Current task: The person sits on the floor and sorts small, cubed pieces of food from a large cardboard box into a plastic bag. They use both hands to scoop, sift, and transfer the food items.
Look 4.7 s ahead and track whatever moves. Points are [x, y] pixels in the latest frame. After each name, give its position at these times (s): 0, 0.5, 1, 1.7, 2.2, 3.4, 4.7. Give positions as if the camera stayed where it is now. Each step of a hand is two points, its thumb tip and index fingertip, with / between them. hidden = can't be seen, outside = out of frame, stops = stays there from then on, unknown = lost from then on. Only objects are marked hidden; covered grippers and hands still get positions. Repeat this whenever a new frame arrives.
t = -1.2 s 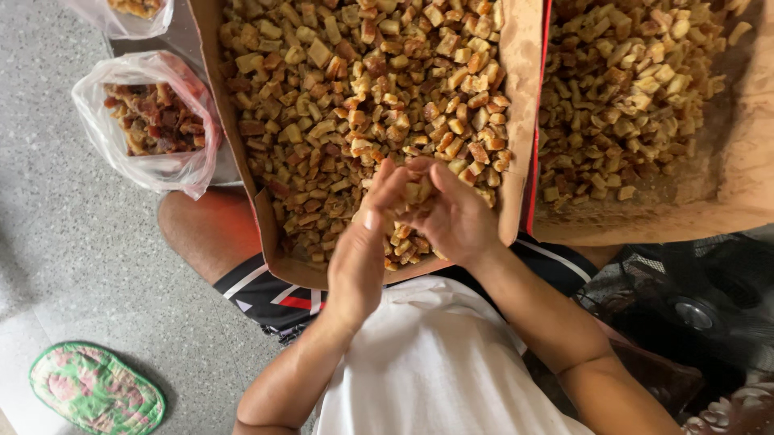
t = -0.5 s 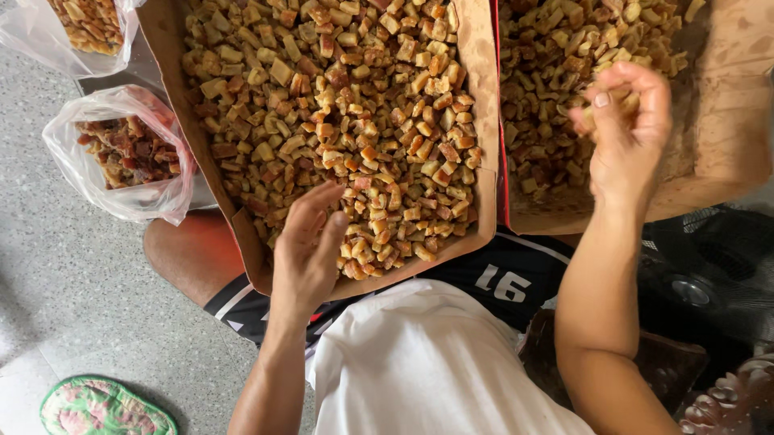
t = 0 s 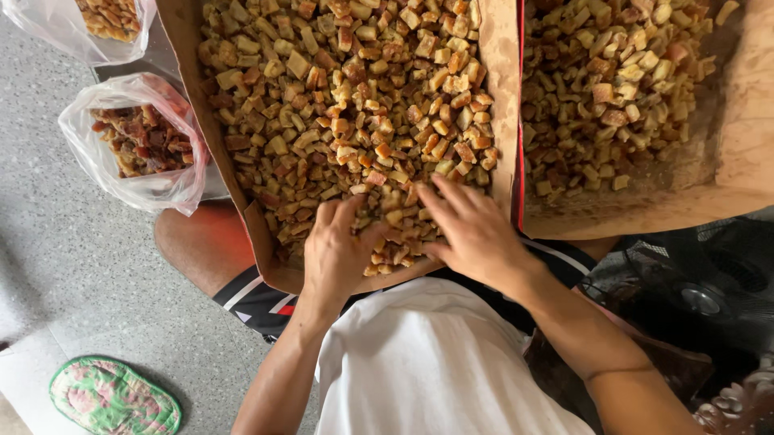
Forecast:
handful of golden food cubes: hidden [358, 191] [394, 193] [397, 205] [390, 207] [512, 158] hidden
left hand: [384, 229]/[360, 197] [336, 184]/[341, 172] [320, 189]/[356, 167] [324, 193]/[366, 165] [312, 195]/[350, 166] [344, 219]/[346, 192] [367, 203]/[362, 166]
right hand: [423, 250]/[420, 182] [353, 213]/[353, 177] [451, 150]/[399, 151] [460, 160]/[416, 162] [449, 161]/[403, 161] [541, 138]/[520, 140] [369, 156]/[367, 153]

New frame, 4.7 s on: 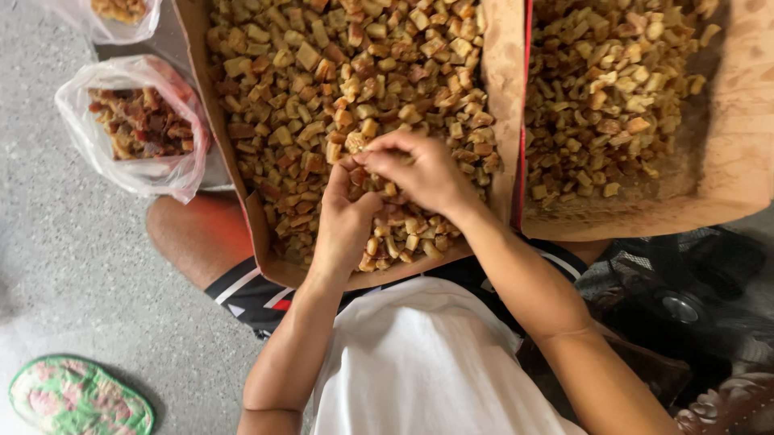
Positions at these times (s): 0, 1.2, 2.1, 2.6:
handful of golden food cubes: [373, 181] [399, 193] [414, 198] [411, 198]
left hand: [375, 197]/[371, 161] [368, 207]/[368, 176] [390, 219]/[386, 187] [399, 228]/[394, 209]
right hand: [378, 152]/[375, 150] [446, 164]/[407, 154] [430, 157]/[390, 155] [435, 159]/[387, 159]

